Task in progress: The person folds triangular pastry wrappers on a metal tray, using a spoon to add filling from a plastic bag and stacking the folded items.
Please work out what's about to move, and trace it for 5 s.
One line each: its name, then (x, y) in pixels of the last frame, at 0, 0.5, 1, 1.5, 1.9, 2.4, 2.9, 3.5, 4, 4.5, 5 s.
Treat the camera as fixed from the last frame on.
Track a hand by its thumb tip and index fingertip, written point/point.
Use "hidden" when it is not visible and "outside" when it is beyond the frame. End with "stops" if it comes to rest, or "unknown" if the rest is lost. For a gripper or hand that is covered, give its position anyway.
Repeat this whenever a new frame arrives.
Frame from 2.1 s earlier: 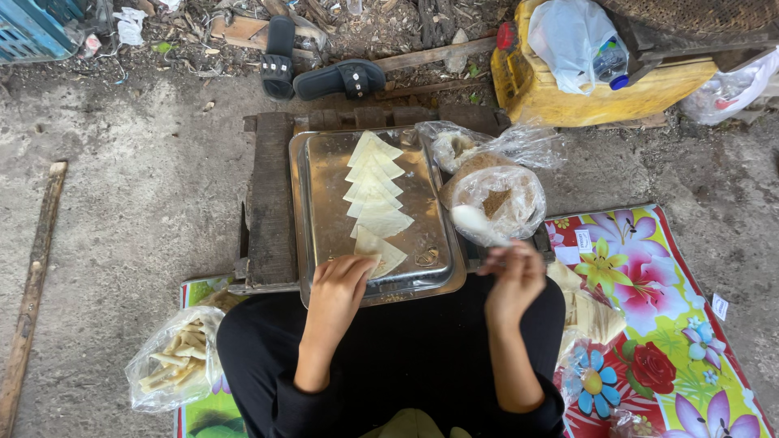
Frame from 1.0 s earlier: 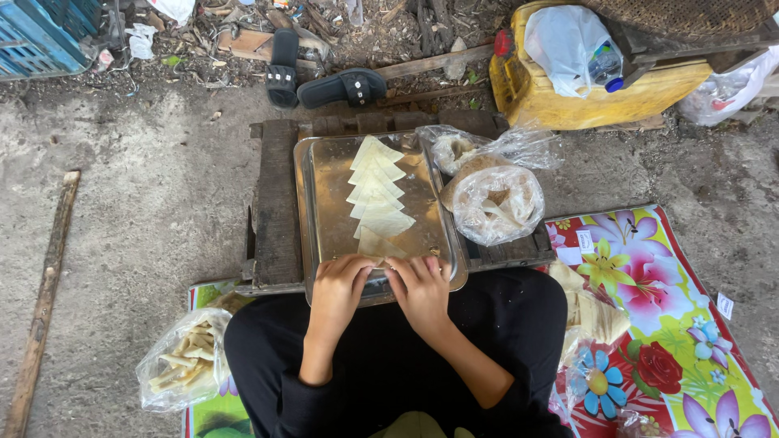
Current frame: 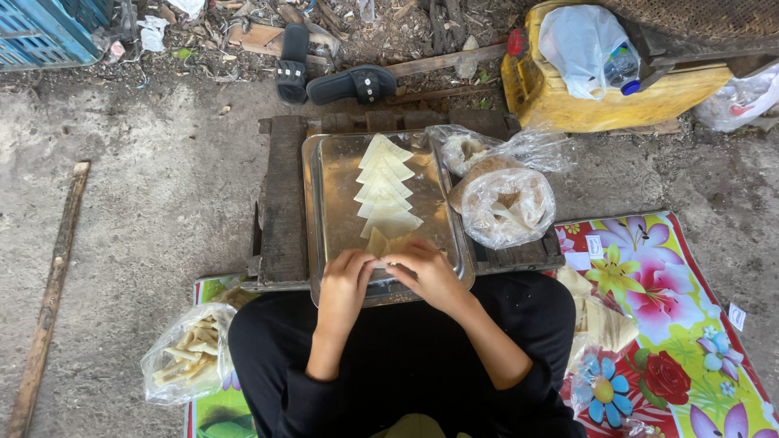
triangular pastry wrapper: (381, 253) (380, 247) (382, 247) (380, 247) (381, 246) (385, 249) (387, 251) (389, 246) (391, 244) (177, 339) hidden
left hand: (374, 263)/(371, 258) (382, 268)/(376, 259) (380, 266)/(379, 253) (376, 264)/(378, 248) (380, 260)/(379, 243) (385, 262)/(381, 254) (386, 263)/(386, 251) (381, 258)/(383, 240) (387, 259)/(384, 238) (199, 337)/(174, 333) (295, 285)/(287, 262)
right hand: (389, 273)/(387, 260) (387, 257)/(388, 252) (386, 258)/(394, 255) (388, 259)/(385, 251) (386, 257)/(387, 248) (393, 258)/(390, 252) (391, 264)/(393, 254) (392, 251)/(393, 243) (426, 241)/(430, 219) (511, 246)/(521, 231) (533, 221)/(535, 216)

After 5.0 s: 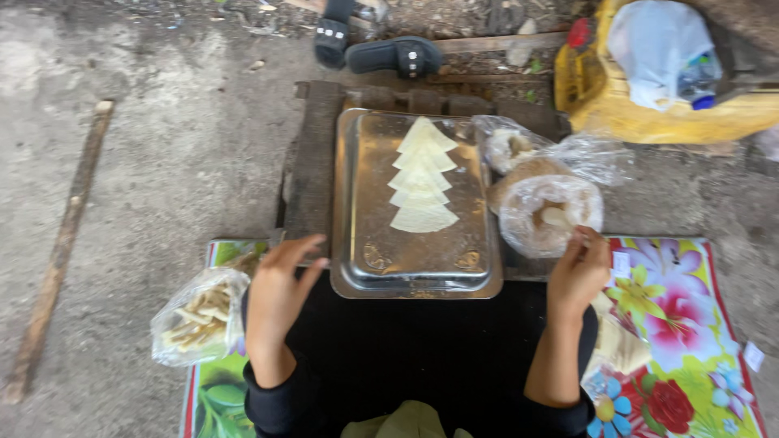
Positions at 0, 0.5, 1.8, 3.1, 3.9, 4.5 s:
white plastic spoon: (564, 223) (558, 226) (568, 228) (472, 213) (555, 221) (565, 217)
triangular pastry wrapper: (424, 219) (438, 218) (433, 214) (440, 213) (437, 215) (434, 206)
left hand: (322, 263)/(317, 238) (433, 225)/(429, 222) (410, 221)/(405, 215) (434, 218)/(430, 195) (423, 229)/(437, 216) (432, 229)/(439, 218)
right hand: (577, 233)/(580, 228) (570, 227)/(569, 226) (605, 246)/(590, 242) (505, 229)/(495, 228) (527, 231)/(552, 212) (438, 230)/(442, 211)

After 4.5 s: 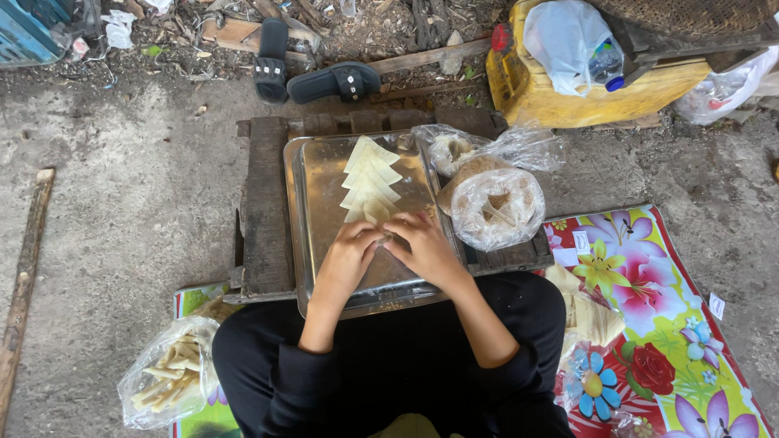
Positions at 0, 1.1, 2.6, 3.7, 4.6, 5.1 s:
triangular pastry wrapper: (380, 223) (387, 229) (389, 236) (390, 231) (156, 381) hidden
left hand: (378, 246)/(382, 235) (387, 243)/(382, 238) (380, 251)/(383, 243) (386, 244)/(386, 217) (174, 371)/(147, 381) (378, 250)/(376, 242)
right hand: (386, 245)/(386, 226) (391, 239)/(396, 237) (391, 256)/(397, 243) (397, 240)/(398, 223) (498, 229)/(504, 211) (514, 221)/(512, 212)

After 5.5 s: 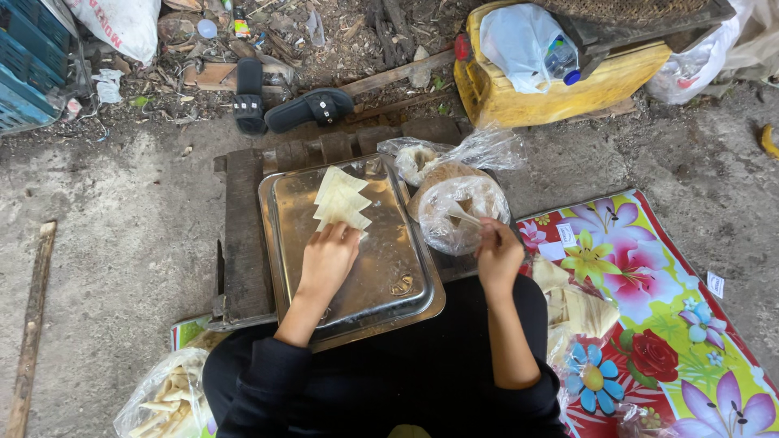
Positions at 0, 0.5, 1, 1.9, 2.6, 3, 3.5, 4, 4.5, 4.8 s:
white plastic spoon: (465, 215) (426, 259) (371, 291) (446, 226) stops
triangular pastry wrapper: (344, 231) (369, 278) (358, 282) (360, 282) (354, 281) (358, 277) (356, 275) (355, 271) stops
left hand: (353, 241)/(353, 236) (370, 303)/(357, 284) (339, 299)/(333, 296) (355, 307)/(357, 293) (354, 305)/(351, 289) (352, 287)/(349, 282) (353, 295)/(349, 285) (348, 289)/(348, 279) (350, 290)/(351, 275) (345, 285)/(352, 270)
right hand: (489, 226)/(485, 221) (468, 274)/(462, 268) (415, 319)/(399, 309) (453, 252)/(453, 222) (374, 297)/(364, 286) (363, 301)/(363, 282) (363, 292)/(366, 282) (362, 287)/(365, 278) (361, 279)/(363, 272) (363, 274)/(363, 268)

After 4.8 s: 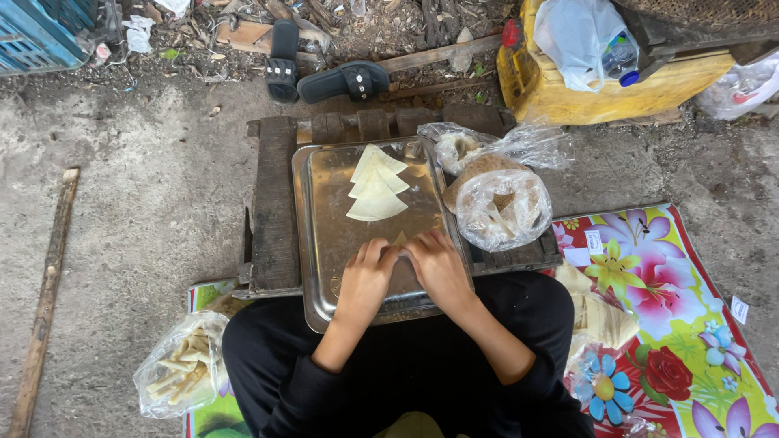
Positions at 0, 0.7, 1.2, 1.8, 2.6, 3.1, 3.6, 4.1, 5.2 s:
white plastic spoon: (500, 220) (500, 220) (500, 220) (495, 223) (507, 220) (529, 219) (448, 258) (439, 264) (418, 267)
triangular pastry wrapper: (402, 246) (400, 245) (399, 236) (298, 261) hidden hidden hidden hidden hidden
triangular pastry wrapper: (376, 207) (376, 207) (376, 207) (376, 207) (376, 207) (392, 198) (422, 269) (411, 270) (402, 272)
left hand: (387, 264)/(396, 250) (391, 256)/(395, 242) (402, 260)/(399, 232) (299, 284)/(286, 271) (397, 260)/(395, 246) (396, 212)/(390, 209) (425, 303)/(411, 283) (392, 279)/(385, 272) (391, 279)/(385, 260)
right hand: (405, 255)/(406, 249) (407, 253)/(405, 245) (457, 231)/(460, 205) (491, 237)/(514, 219) (518, 221)/(511, 221) (564, 239)/(554, 237) (489, 266)/(480, 265) (480, 275)/(470, 273) (457, 280)/(449, 277)

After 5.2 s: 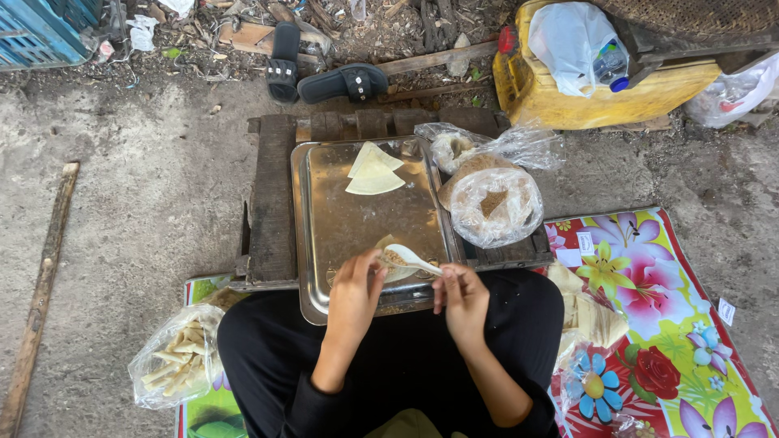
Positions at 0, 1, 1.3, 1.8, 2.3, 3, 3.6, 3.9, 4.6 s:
white plastic spoon: (409, 259) (499, 210) stops
triangular pastry wrapper: (393, 263) (396, 260) (393, 260) (389, 258) (388, 248) (386, 249) (386, 246) (387, 245) (389, 256)
left hand: (382, 269)/(377, 250) (387, 282)/(385, 272) (382, 271)/(380, 264) (383, 277)/(383, 268) (381, 261)/(382, 253) (376, 267)/(378, 254) (377, 263)/(381, 245) (378, 260)/(382, 242) (383, 263)/(386, 254)
right hand: (447, 272)/(439, 269) (442, 272)/(447, 254) (397, 290)/(404, 272) (394, 289)/(394, 263) (395, 261)/(395, 255) (391, 268)/(394, 253) (389, 255)/(391, 245) (392, 254)/(393, 247) (396, 262)/(396, 252)

